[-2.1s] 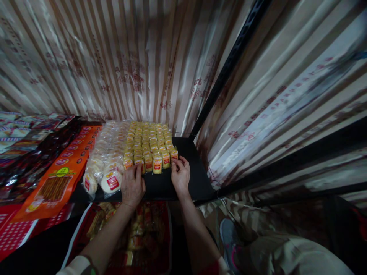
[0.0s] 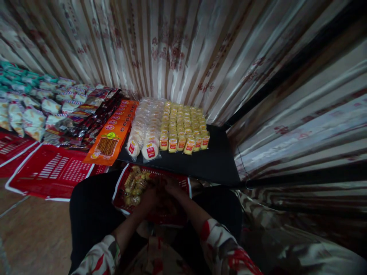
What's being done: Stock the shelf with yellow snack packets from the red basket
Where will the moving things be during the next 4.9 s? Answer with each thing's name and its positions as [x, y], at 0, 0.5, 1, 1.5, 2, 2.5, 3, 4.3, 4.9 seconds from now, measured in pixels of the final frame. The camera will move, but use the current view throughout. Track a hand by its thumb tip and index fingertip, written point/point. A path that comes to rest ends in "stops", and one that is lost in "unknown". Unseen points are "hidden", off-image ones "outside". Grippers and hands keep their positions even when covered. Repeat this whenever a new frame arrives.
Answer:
yellow snack packet: hidden hidden [162, 180] [168, 182] [173, 187] [217, 158] [231, 139] [214, 117] [213, 115]
right hand: [164, 182]/[161, 182] [161, 177]/[163, 178] [167, 188]/[163, 177] [175, 189]/[178, 173] [175, 194]/[174, 184] [217, 160]/[215, 153] [230, 145]/[227, 141] [210, 121]/[209, 120] [211, 120]/[211, 119]

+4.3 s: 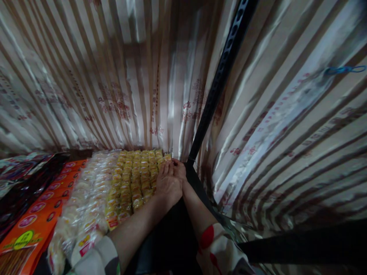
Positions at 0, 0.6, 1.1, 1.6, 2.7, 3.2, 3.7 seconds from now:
left hand: [180, 180]/[179, 169] [178, 183]/[178, 174] [178, 187]/[179, 178] [170, 244]/[179, 233] unknown
right hand: [169, 162]/[168, 160] [171, 159]/[171, 158] [167, 160]/[167, 159] [177, 164]/[179, 160] unknown

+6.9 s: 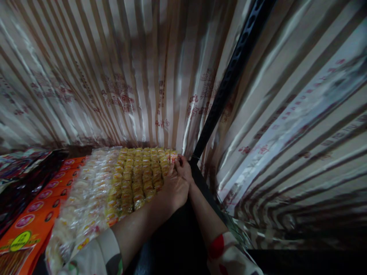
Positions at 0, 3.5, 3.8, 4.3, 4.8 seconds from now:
yellow snack packet: hidden hidden outside outside [188, 187]
left hand: [181, 186]/[183, 186] outside outside outside/[137, 273] [181, 209]/[182, 182]

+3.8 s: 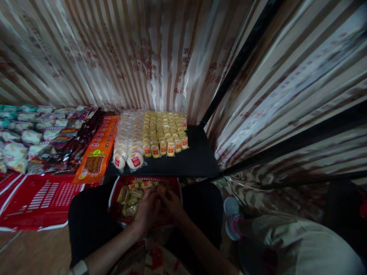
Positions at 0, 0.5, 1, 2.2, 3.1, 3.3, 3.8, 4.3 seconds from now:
yellow snack packet: [161, 190] [171, 175] [199, 134] [185, 126] stops
left hand: [157, 200]/[161, 195] [168, 181]/[167, 168] [194, 140]/[197, 127] [195, 140]/[194, 131] [200, 145]/[201, 138] [199, 158]/[203, 150] [157, 208]/[164, 200] [124, 196]/[128, 191]
right hand: [160, 193]/[159, 190] [173, 180]/[171, 172] [201, 135]/[202, 129] [188, 126]/[185, 124] unknown

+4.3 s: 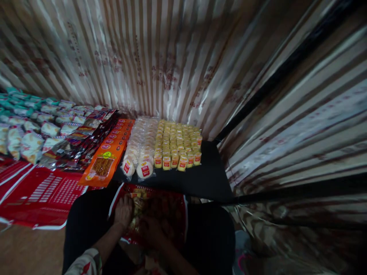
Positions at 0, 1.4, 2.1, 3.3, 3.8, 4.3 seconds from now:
yellow snack packet: hidden [169, 205] [185, 202] [226, 156] [207, 146] [200, 145]
right hand: [143, 224]/[137, 225] [172, 212]/[170, 198] [195, 199]/[185, 208] [225, 163]/[222, 158] [210, 148]/[209, 146] [203, 148]/[201, 145]

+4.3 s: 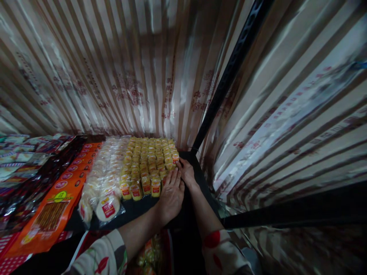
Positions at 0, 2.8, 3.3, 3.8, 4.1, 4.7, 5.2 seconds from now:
yellow snack packet: hidden hidden hidden hidden hidden [119, 261] [137, 255]
left hand: [182, 193]/[183, 181] [104, 256]/[114, 242] [109, 259]/[115, 262] [118, 273]/[120, 269] outside/[120, 260] [112, 267]/[119, 261] [127, 247]/[135, 240]

